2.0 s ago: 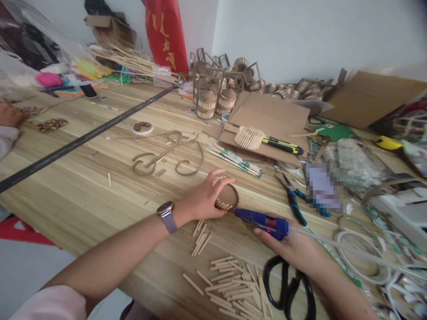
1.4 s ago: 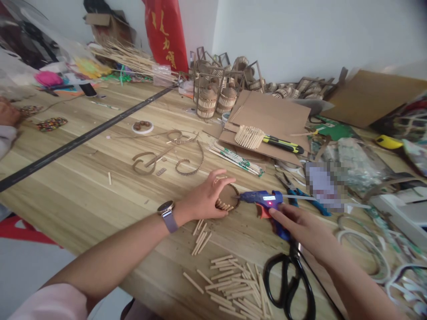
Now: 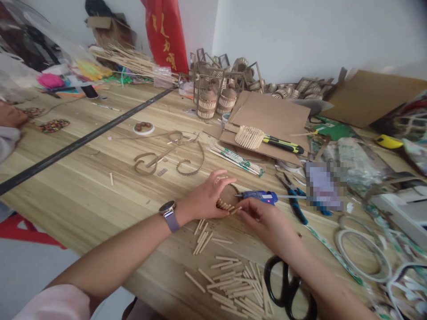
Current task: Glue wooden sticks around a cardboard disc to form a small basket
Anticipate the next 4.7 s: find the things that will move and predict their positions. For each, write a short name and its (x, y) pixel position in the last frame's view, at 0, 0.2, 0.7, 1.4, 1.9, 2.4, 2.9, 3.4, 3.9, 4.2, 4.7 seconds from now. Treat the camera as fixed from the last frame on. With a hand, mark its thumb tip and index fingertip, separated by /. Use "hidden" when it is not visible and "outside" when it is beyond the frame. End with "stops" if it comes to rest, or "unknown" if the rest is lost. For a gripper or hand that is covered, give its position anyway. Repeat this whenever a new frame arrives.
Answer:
blue hot glue gun: (264, 197) (264, 197) (264, 197) (264, 197) (264, 199) (272, 197) (285, 204) (275, 211) (269, 215) stops
right hand: (239, 210)/(236, 215) (236, 209)/(233, 214) (235, 209)/(230, 213) (234, 209)/(230, 213) (264, 204)/(274, 212) (272, 207)/(277, 214) (274, 219)/(271, 217) (262, 218)/(265, 227) (258, 220)/(257, 224) stops

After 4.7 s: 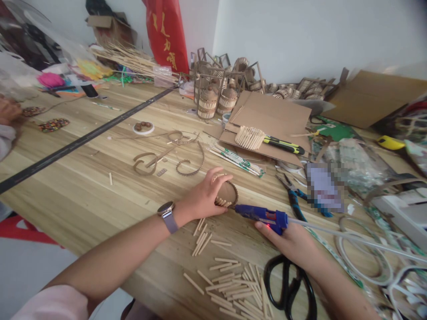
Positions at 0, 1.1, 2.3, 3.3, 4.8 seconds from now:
blue hot glue gun: (267, 217) (266, 217) (264, 200) stops
short wooden stick: (221, 243) (221, 243) hidden (236, 213) (232, 210)
left hand: (223, 208)/(233, 178) (222, 207)/(233, 178) (225, 214)/(235, 183) (229, 216)/(236, 183) (230, 217)/(238, 185)
right hand: (255, 222)/(253, 227) (256, 222)/(253, 225) (226, 247)/(221, 254) (242, 215)/(238, 216) (236, 212)/(234, 216)

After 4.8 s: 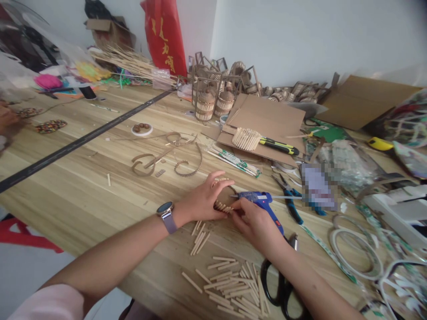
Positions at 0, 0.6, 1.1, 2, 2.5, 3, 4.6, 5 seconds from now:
blue hot glue gun: (261, 199) (261, 199) (261, 201) (270, 215) (265, 216) (263, 218) (261, 222) (270, 203)
left hand: (227, 217)/(235, 184) (224, 217)/(234, 183) (224, 212)/(233, 181) stops
right hand: (233, 211)/(232, 215) (254, 204)/(254, 205) (261, 211)/(264, 215) (256, 221)/(253, 222) (253, 222)/(250, 222) (252, 224)/(249, 223) (253, 224)/(257, 231) (258, 206)/(259, 215)

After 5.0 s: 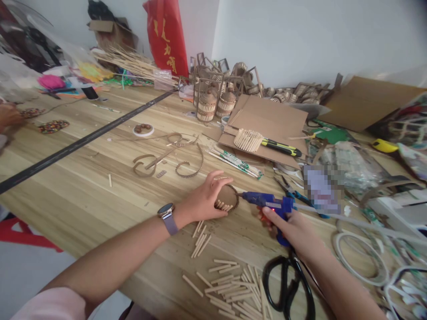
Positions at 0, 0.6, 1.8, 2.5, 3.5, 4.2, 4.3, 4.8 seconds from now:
blue hot glue gun: (272, 205) (261, 199) stops
short wooden stick: (224, 261) (224, 261) hidden (231, 211) (230, 209) (230, 210) (230, 209) hidden
right hand: (261, 208)/(261, 217) (250, 227)/(248, 229) (240, 231)/(230, 233) (235, 209)/(232, 211) (235, 210)/(231, 210) (235, 210)/(231, 211) (235, 210)/(231, 211) (260, 202)/(264, 204)

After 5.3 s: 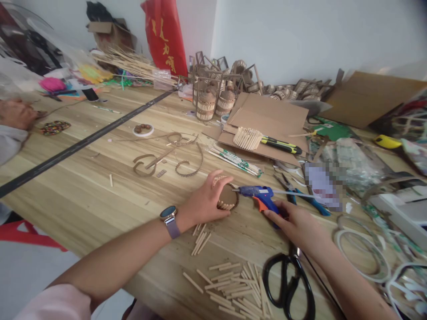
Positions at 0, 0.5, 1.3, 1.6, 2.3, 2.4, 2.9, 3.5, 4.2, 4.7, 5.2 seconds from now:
blue hot glue gun: (262, 196) (281, 197) (273, 213) (268, 215) (265, 217) (265, 217) (265, 217) (265, 218) (261, 198) (257, 195) (257, 195)
right hand: (264, 209)/(266, 208) (268, 210)/(278, 216) (258, 218)/(256, 221) (256, 220)/(254, 221) (253, 221)/(254, 224) (253, 221)/(253, 223) (253, 221)/(253, 222) (253, 221)/(253, 223) (259, 201)/(255, 210) (251, 224)/(248, 225) (205, 255)/(206, 258)

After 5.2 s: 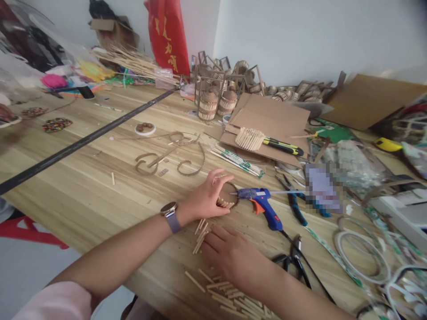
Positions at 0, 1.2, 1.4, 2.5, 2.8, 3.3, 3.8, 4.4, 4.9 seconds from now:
blue hot glue gun: (260, 198) (260, 198) (260, 198) (260, 198) (260, 198) (260, 198) (260, 198) (260, 197) (284, 194)
right hand: (206, 254)/(208, 257) (237, 207)/(233, 211) (236, 207)/(232, 211) (236, 206)/(231, 209) (235, 207)/(231, 209) (236, 207)/(231, 209) (239, 206)/(233, 199) (262, 211)/(263, 210) (271, 202)/(277, 209)

